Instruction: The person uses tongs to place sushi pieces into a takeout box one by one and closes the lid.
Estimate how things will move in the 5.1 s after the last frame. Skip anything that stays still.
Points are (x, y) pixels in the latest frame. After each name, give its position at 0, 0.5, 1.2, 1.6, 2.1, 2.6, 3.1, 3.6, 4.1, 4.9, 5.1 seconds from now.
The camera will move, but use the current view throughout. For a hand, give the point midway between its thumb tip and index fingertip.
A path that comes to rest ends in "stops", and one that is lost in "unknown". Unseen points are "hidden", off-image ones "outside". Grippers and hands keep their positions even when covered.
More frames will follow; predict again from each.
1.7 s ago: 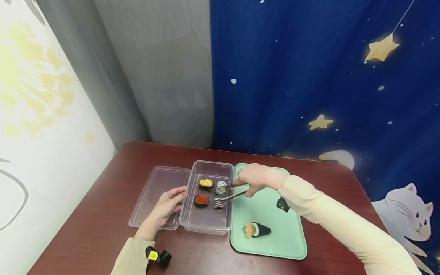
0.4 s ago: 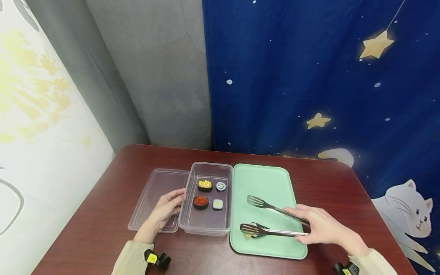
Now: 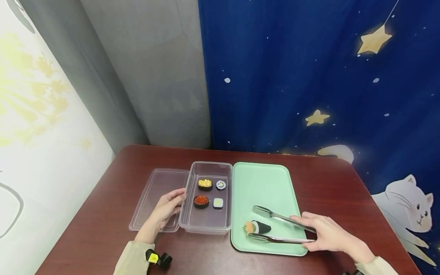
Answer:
metal tongs: (282, 229) (284, 232) (285, 221) (283, 203) (274, 184) (248, 184) (232, 197) (227, 204) (223, 207) stops
cone-shaped sushi hand roll: (258, 227) (257, 227) (258, 211) (257, 193) (248, 175) (222, 178) (206, 197) (203, 208) (201, 213) (203, 218) (206, 218)
right hand: (292, 233) (294, 238) (294, 228) (293, 210) (284, 191) (258, 188) (241, 199) (236, 204) (232, 204) stops

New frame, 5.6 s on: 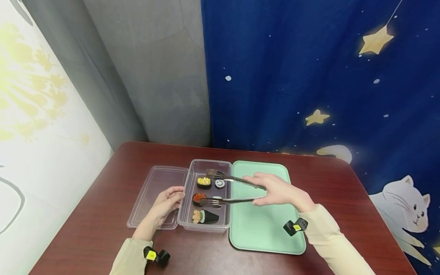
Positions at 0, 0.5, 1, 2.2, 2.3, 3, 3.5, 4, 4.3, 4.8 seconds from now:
metal tongs: (235, 190) (265, 174) (297, 182) (312, 205) stops
left hand: (180, 193) (180, 193) (180, 193) (180, 193) (180, 193) (180, 193) (180, 193) (175, 191) (160, 189) (136, 193)
right hand: (244, 191) (269, 181) (296, 182) (311, 203) (312, 204) (313, 204) (306, 189) (276, 177) (246, 171) (197, 170)

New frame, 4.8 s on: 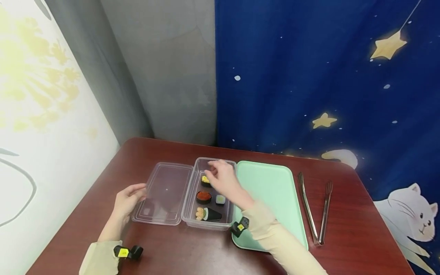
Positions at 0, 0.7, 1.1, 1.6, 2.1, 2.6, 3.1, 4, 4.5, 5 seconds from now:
clear plastic lid: (166, 192) (166, 192) (166, 192) (164, 192) (150, 187) (140, 170) (139, 165) (144, 172) (152, 168) (180, 159)
left hand: (140, 188) (134, 192) (136, 192) (133, 196) (120, 189) (110, 179) (106, 177) (116, 171) (120, 165) (148, 153)
right hand: (202, 168) (166, 179) (167, 184) (171, 186) (164, 179) (159, 163) (162, 165) (169, 162) (175, 158) (204, 153)

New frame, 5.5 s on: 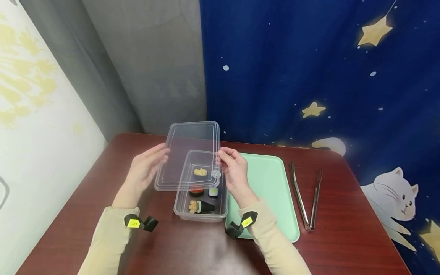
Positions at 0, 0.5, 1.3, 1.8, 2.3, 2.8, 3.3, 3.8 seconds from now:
clear plastic lid: (190, 155) (202, 169) (203, 182) stops
left hand: (162, 148) (176, 161) (178, 173) (180, 160) (185, 154) (183, 165) (173, 208) (174, 211)
right hand: (216, 151) (224, 165) (223, 177) (226, 159) (222, 158) (222, 168) (222, 212) (221, 214)

